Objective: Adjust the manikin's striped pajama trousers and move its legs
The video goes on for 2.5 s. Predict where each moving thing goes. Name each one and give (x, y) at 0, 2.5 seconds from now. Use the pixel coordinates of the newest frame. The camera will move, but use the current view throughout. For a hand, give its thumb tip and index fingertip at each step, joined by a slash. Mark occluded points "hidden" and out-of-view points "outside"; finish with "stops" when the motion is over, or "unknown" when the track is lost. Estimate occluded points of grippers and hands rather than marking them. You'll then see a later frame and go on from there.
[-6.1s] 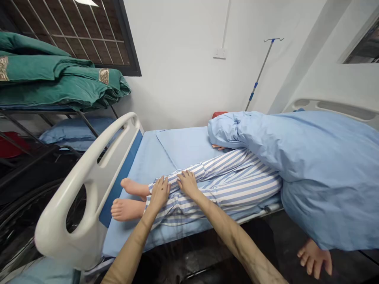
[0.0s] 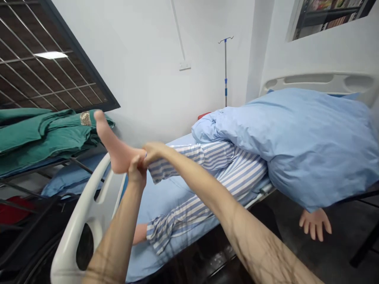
manikin's right leg in striped pajamas: (181, 158) (184, 177)
left hand: (139, 160)/(143, 160) (158, 204)/(158, 200)
right hand: (142, 165)/(146, 158) (156, 199)/(155, 190)

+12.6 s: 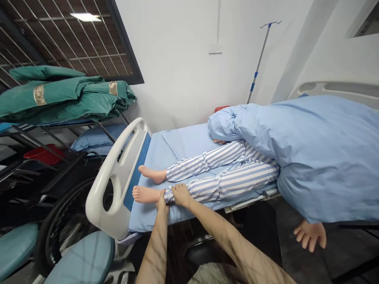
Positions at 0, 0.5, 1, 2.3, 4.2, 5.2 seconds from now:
manikin's right leg in striped pajamas: (195, 165) (195, 165) (200, 161) (197, 151) (199, 151) (207, 137)
left hand: (155, 182)/(155, 187) (144, 191)/(143, 187) (180, 172)/(179, 162) (170, 165)/(168, 161) (169, 167)/(169, 163) (187, 159)/(183, 153)
right hand: (176, 202)/(171, 191) (199, 178)/(196, 174) unknown

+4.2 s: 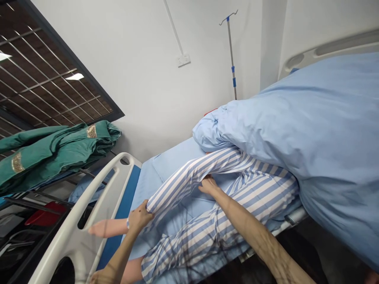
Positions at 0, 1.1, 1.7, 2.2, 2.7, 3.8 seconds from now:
manikin's right leg in striped pajamas: (184, 179) (189, 159) (178, 180) (176, 181) (177, 177) (194, 151)
left hand: (149, 213)/(150, 205) (170, 195)/(164, 187) (143, 208)/(144, 195) (137, 201)/(141, 190) (142, 201)/(143, 192) (185, 187)/(177, 182)
right hand: (200, 187)/(199, 177) (204, 180)/(202, 170) unknown

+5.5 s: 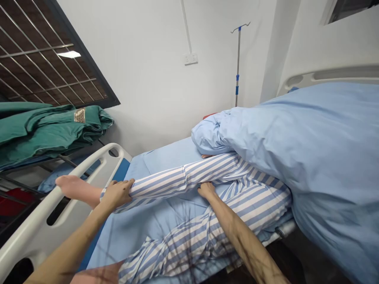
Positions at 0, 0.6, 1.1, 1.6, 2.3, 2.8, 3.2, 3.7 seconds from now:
manikin's right leg in striped pajamas: (172, 180) (178, 191) stops
left hand: (128, 194)/(133, 187) (142, 207)/(146, 199) (147, 211)/(148, 198) (145, 256)/(150, 244) (140, 268)/(149, 247) (141, 268)/(149, 246) (140, 268)/(150, 246) (134, 273)/(146, 249)
right hand: (199, 189)/(200, 185) (200, 196)/(202, 189) (202, 198)/(202, 190) (204, 202)/(203, 194) (216, 216)/(218, 214) stops

